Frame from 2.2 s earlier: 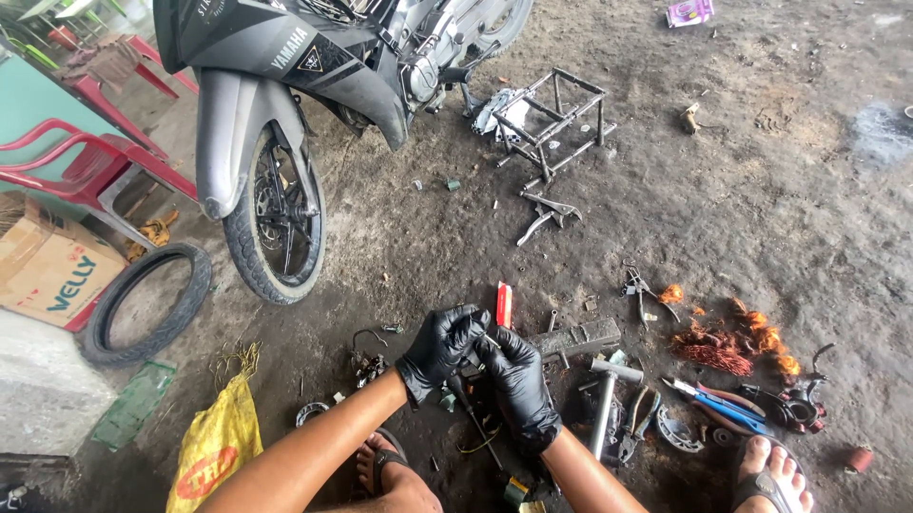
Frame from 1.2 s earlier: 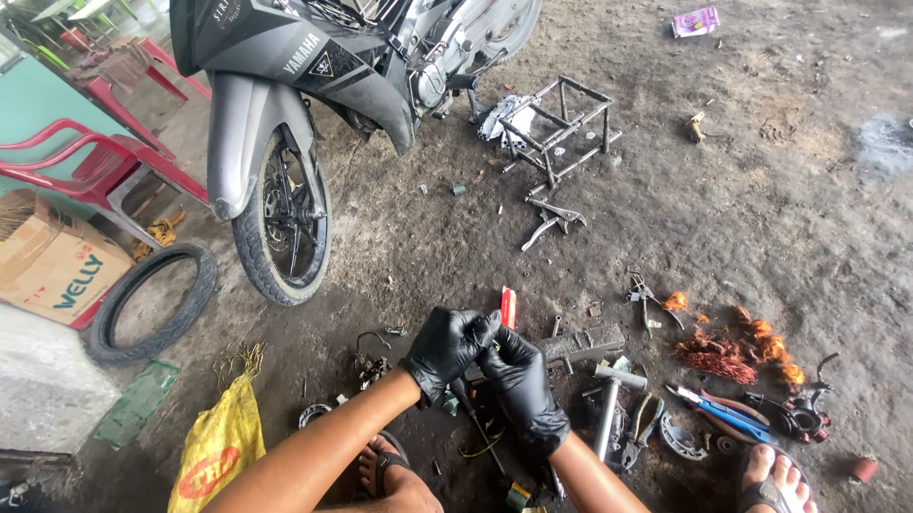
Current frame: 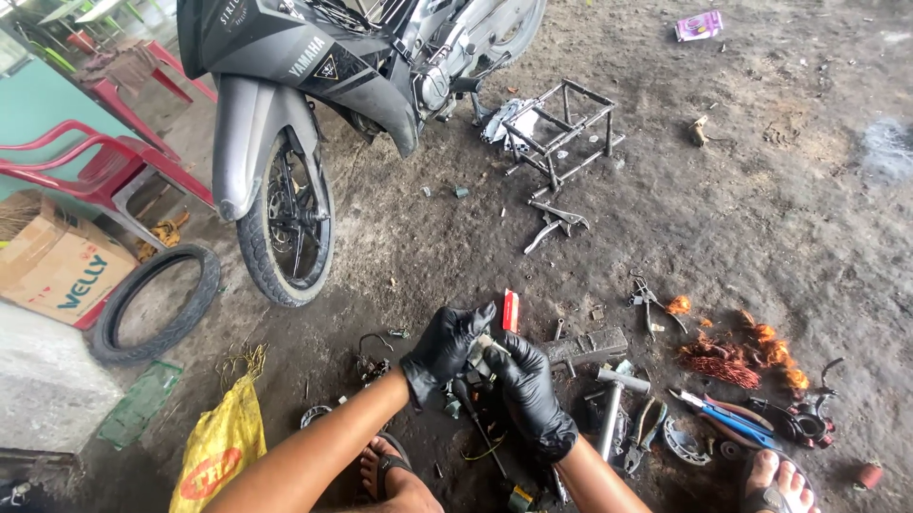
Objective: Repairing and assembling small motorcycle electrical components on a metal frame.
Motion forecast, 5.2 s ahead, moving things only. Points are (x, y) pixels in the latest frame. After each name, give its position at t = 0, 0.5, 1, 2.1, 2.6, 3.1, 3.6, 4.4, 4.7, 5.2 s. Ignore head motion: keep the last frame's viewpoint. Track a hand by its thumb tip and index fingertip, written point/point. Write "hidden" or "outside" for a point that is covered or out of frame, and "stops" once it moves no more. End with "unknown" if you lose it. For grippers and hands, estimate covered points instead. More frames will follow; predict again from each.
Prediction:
small tape-wrapped copper coil: (479, 349) (487, 346) (471, 341) (484, 312) (482, 303) (499, 319) (491, 331) stops
gray-green insulation wrap: (484, 355) (488, 353) (492, 351) (498, 331) (474, 387) (448, 449) stops
left hand: (487, 312)/(491, 339) (495, 324)/(480, 331) (473, 312)/(475, 341) (469, 313)/(477, 301) (462, 308)/(465, 291) (489, 332)/(497, 311) (488, 323)/(492, 306) (485, 335)/(487, 316) (465, 322)/(473, 312) (478, 325)/(479, 319)
right hand: (491, 354)/(484, 339) (485, 349)/(482, 336) (500, 347)/(492, 340) (506, 332)/(501, 319) (519, 336)/(518, 302) (505, 334)/(499, 323) (503, 329)/(493, 319) (502, 331)/(499, 310) (503, 331)/(495, 305) (501, 338)/(495, 310)

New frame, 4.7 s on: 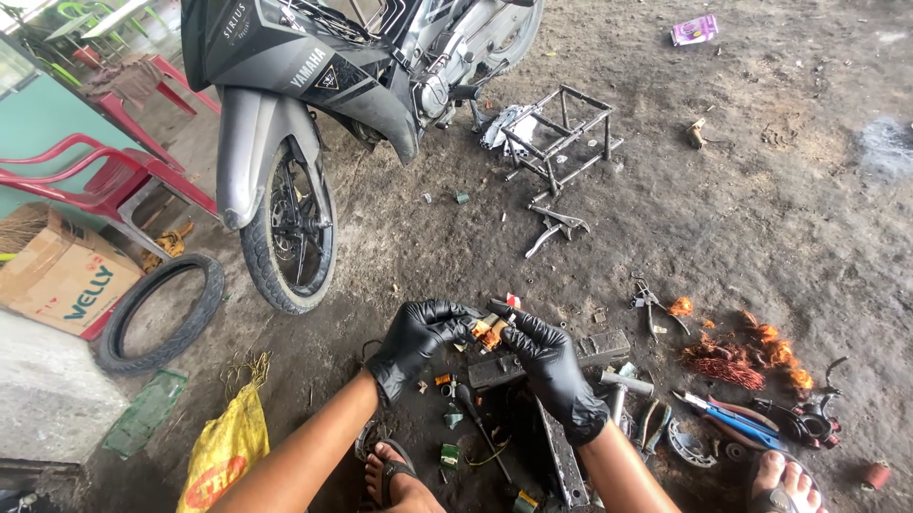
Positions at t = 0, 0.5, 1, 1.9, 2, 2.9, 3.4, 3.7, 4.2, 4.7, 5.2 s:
small tape-wrapped copper coil: (491, 333) (491, 340) (487, 344) (486, 341) (484, 341) (486, 339) (496, 337) (507, 353) (512, 345) (495, 321) (512, 326)
left hand: (466, 325)/(474, 315) (478, 328)/(480, 322) (482, 335)/(477, 322) (482, 340)/(482, 334) (482, 337)/(480, 333) (467, 324)/(466, 313) (478, 323)/(474, 316) (463, 312)/(462, 312) (508, 356)/(505, 333) (492, 335)/(495, 304) (492, 313)/(495, 306)
right hand: (503, 334)/(495, 308) (502, 341)/(495, 313) (497, 343)/(490, 315) (497, 335)/(489, 329) (498, 334)/(491, 327) (504, 336)/(495, 320) (515, 317)/(489, 310) (504, 322)/(481, 316) (527, 323)/(498, 294) (515, 320)/(507, 310) (536, 323)/(523, 307)

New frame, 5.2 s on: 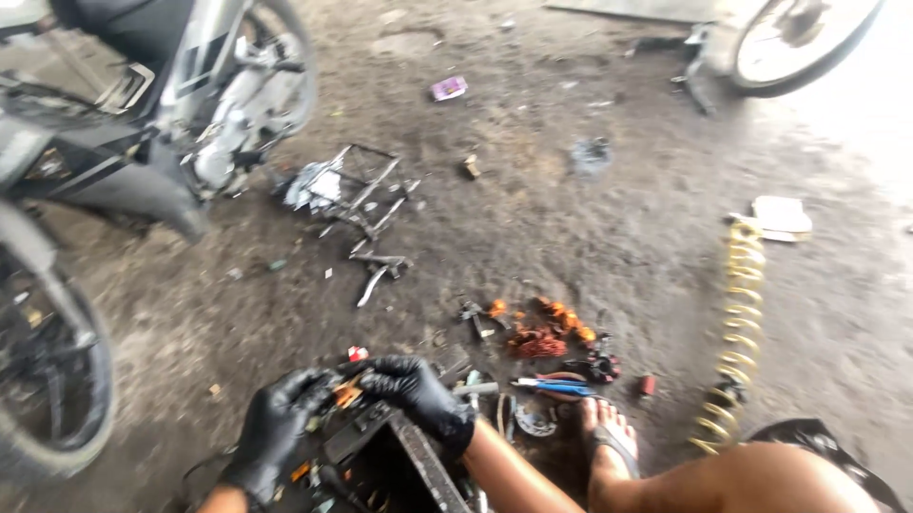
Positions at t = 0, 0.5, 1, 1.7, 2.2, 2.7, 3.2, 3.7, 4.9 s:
small tape-wrapped copper coil: (347, 392) (363, 386) (374, 389) (374, 381) (377, 386) (393, 388) (405, 378) (396, 381) (396, 366)
left hand: (325, 385)/(328, 377) (338, 375)/(350, 374) (361, 387)/(362, 371) (354, 382)/(356, 364) (363, 394)/(363, 361) (374, 377)/(369, 346) (358, 376)/(360, 350) (338, 385)/(351, 360) (385, 381)/(383, 359)
right hand: (365, 382)/(351, 370) (382, 380)/(366, 355) (386, 375)/(373, 356) (390, 370)/(376, 351) (380, 378)/(369, 367) (414, 384)/(390, 367) (421, 367)/(401, 356) (411, 368)/(389, 355) (416, 366)/(399, 360)

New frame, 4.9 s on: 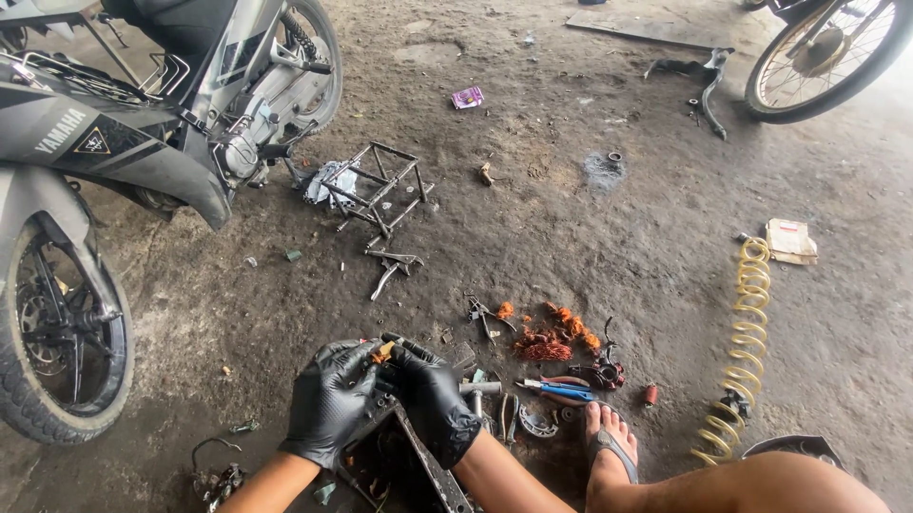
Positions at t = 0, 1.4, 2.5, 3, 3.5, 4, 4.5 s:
small tape-wrapped copper coil: (382, 352) (376, 364) (378, 362) (375, 377) (371, 384) (369, 384) (370, 391)
left hand: (372, 364)/(371, 343) (366, 368)/(372, 358) (365, 367)/(367, 361) (367, 371)/(365, 360) (363, 377)/(362, 364) (355, 374)/(356, 367) (352, 378)/(352, 376)
right hand: (401, 353)/(386, 348) (386, 363)/(378, 351) (387, 363)/(378, 354) (387, 367)/(374, 357) (383, 370)/(367, 359) (388, 372)/(367, 364) (375, 378)/(359, 367)

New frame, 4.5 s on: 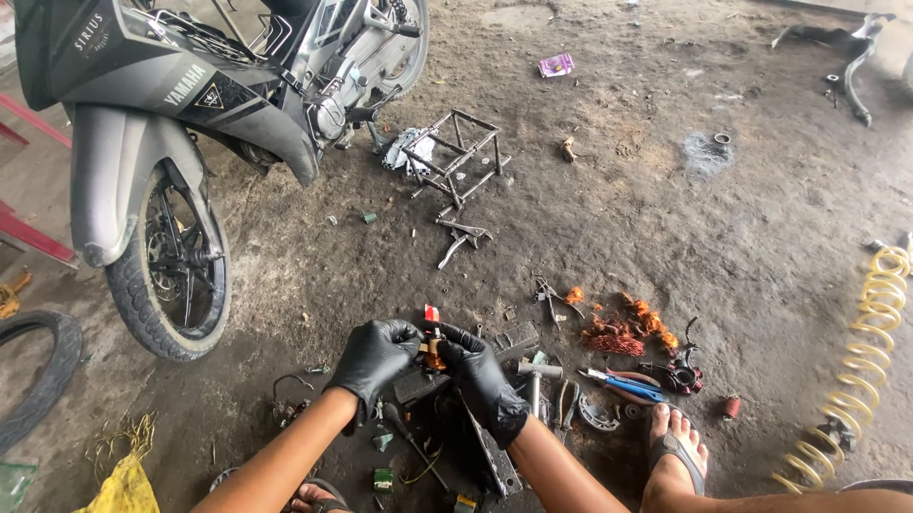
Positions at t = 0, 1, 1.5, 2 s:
left hand: (417, 338)/(416, 336) (415, 331)/(411, 331) (403, 323)/(416, 327) (398, 319)/(406, 325)

